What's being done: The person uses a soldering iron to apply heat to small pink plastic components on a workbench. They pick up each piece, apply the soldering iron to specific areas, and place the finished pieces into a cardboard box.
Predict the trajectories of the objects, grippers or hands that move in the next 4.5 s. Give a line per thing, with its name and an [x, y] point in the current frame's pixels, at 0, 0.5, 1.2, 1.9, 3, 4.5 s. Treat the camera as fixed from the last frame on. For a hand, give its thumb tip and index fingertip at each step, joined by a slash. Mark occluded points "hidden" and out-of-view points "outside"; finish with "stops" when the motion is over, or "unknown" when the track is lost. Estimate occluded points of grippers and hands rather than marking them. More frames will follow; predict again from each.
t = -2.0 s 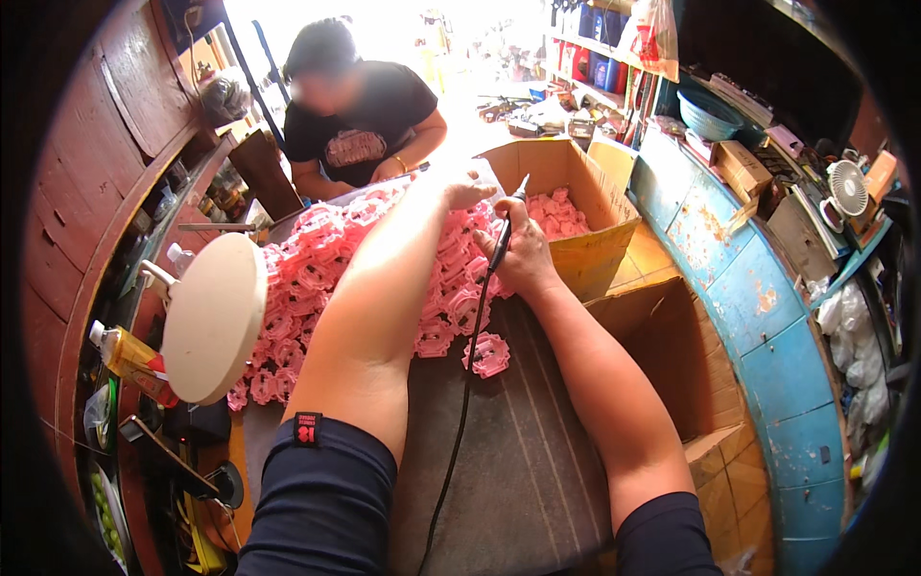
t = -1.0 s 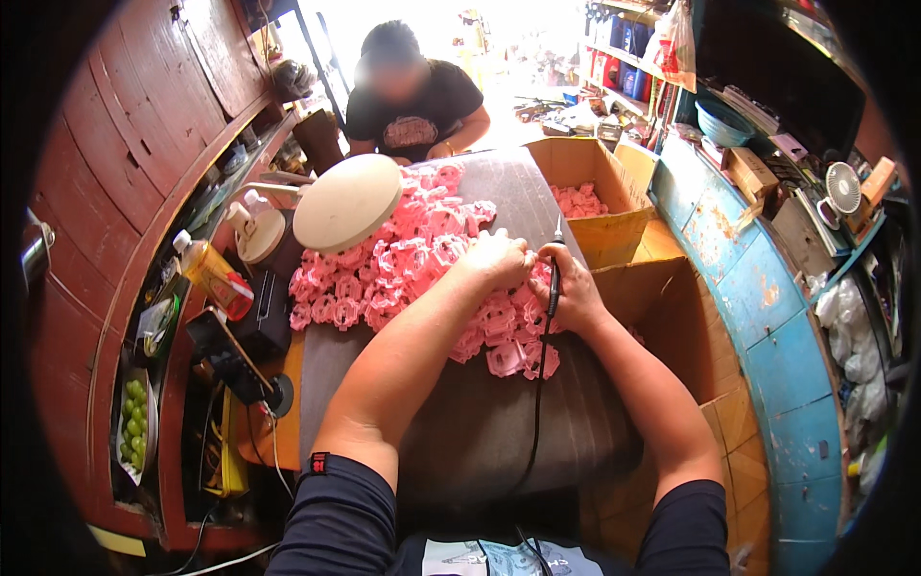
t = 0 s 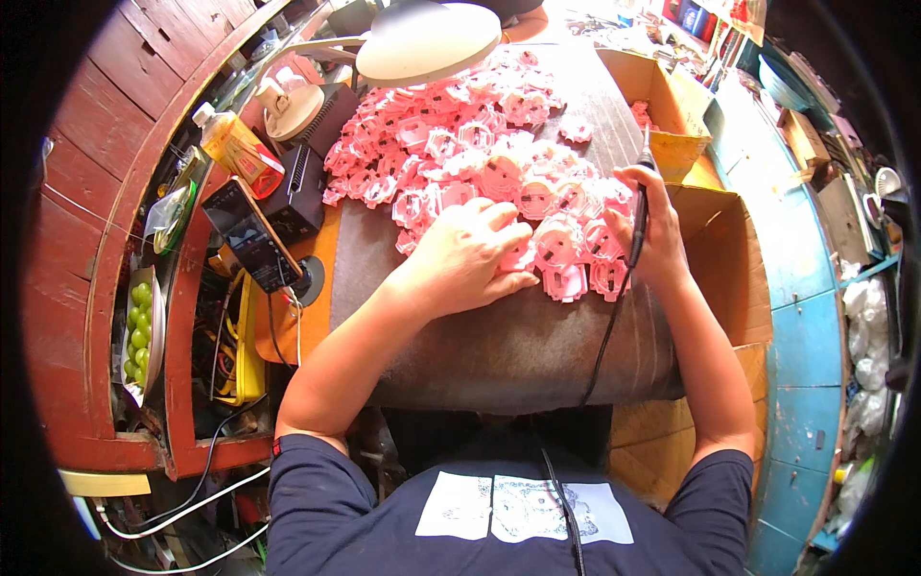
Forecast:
black soldering iron: [640, 209] [608, 250] [635, 269] [504, 304] [502, 280] [509, 253]
pink plastic component: hidden [496, 291] [506, 293] [453, 325] [404, 317] [404, 317]
left hand: [523, 280]/[527, 232] [471, 326]/[476, 267] [486, 364]/[490, 317] [448, 341]/[437, 299] [459, 297]/[445, 262] [454, 234]/[445, 226]
right hand: [601, 214]/[625, 173] [562, 307]/[574, 262] [583, 308]/[593, 287] [484, 363]/[481, 335] [469, 341]/[472, 297] [497, 314]/[483, 269]

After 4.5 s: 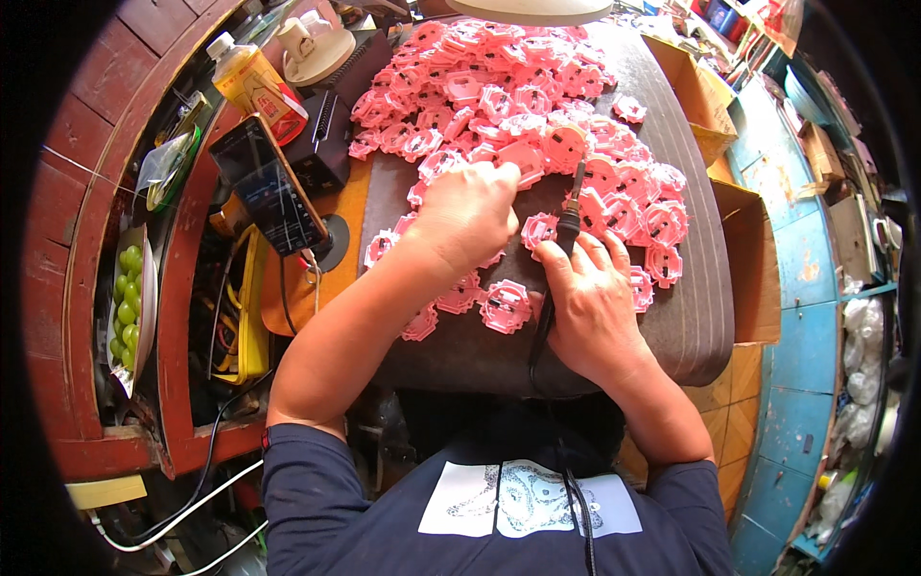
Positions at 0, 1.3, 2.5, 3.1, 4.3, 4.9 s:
black soldering iron: [568, 228] [536, 276] [664, 410] [629, 327] [649, 322] [674, 336]
pink plastic component: [419, 321] [419, 321] [474, 427] [518, 340] [520, 324] [520, 324]
pink plastic component: [638, 288] [638, 288] [638, 288] [586, 324] [558, 296] [558, 296]
pink plastic component: [663, 264] [663, 264] [663, 264] [663, 264] [596, 321] [603, 326]
left hand: [504, 200]/[494, 191] [398, 336]/[381, 318] [461, 442]/[467, 422] [511, 344]/[505, 309] [463, 277]/[463, 250] [528, 284]/[535, 254]
right hand: [548, 291]/[541, 242] [492, 353]/[501, 304] [595, 454]/[627, 430] [579, 370]/[596, 343] [589, 357]/[615, 334] [604, 369]/[642, 344]

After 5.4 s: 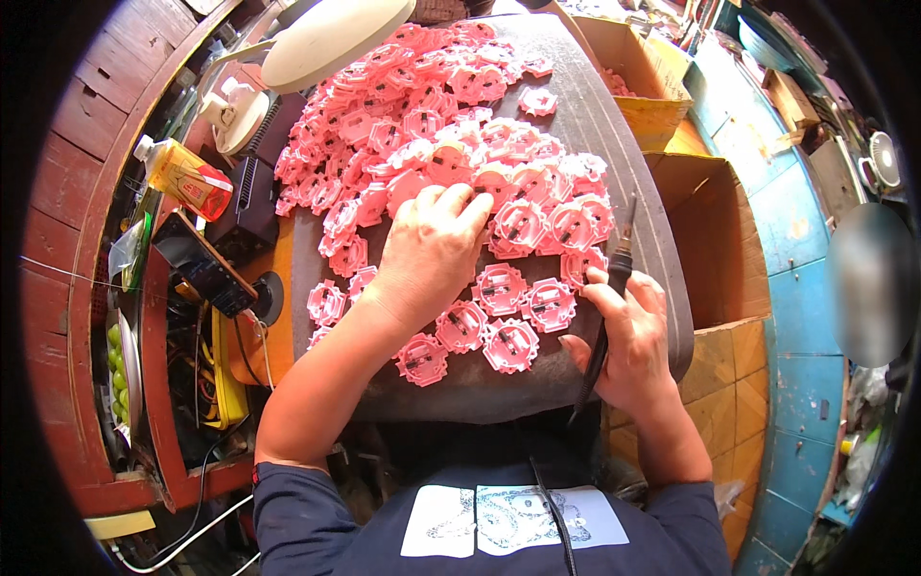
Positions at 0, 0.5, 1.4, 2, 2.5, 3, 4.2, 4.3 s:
black soldering iron: [619, 269] [611, 214] [690, 242] [647, 214] [616, 196] [624, 191] [761, 338] [761, 345]
pink plastic component: hidden hidden [625, 307] [591, 332] stops
pink plastic component: hidden hidden [627, 243] [623, 247] [610, 242] [597, 237] [650, 252] [650, 252]
left hand: [479, 235]/[484, 203] [524, 262]/[533, 241] [589, 358]/[592, 345] [574, 372]/[582, 357] [572, 290]/[571, 257] [557, 295]/[570, 265] unknown
right hand: [565, 337]/[586, 286] [573, 281]/[578, 232] [656, 284]/[664, 255] [609, 280]/[619, 236] [582, 275]/[594, 220] [590, 272]/[599, 215] [747, 352]/[762, 306] [751, 360]/[765, 314]

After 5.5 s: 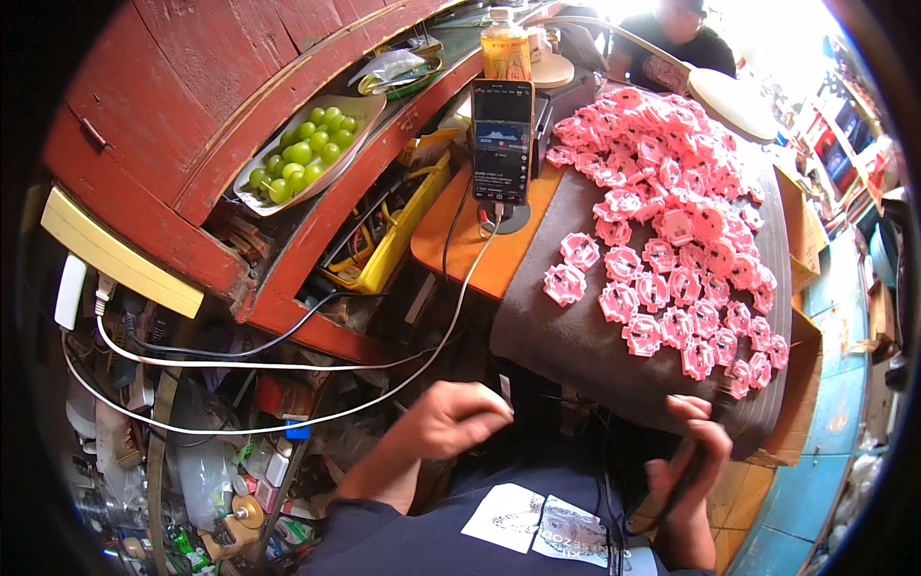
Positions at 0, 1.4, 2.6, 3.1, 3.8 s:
black soldering iron: [701, 439] [811, 383] [797, 387] stops
thin solder wire: [505, 390] [766, 394] [769, 351] stops
left hand: [500, 422]/[505, 418] [744, 396]/[759, 390] [753, 367]/[765, 359] stops
right hand: [645, 467]/[688, 425] [783, 426]/[793, 406] [792, 406]/[805, 392] stops

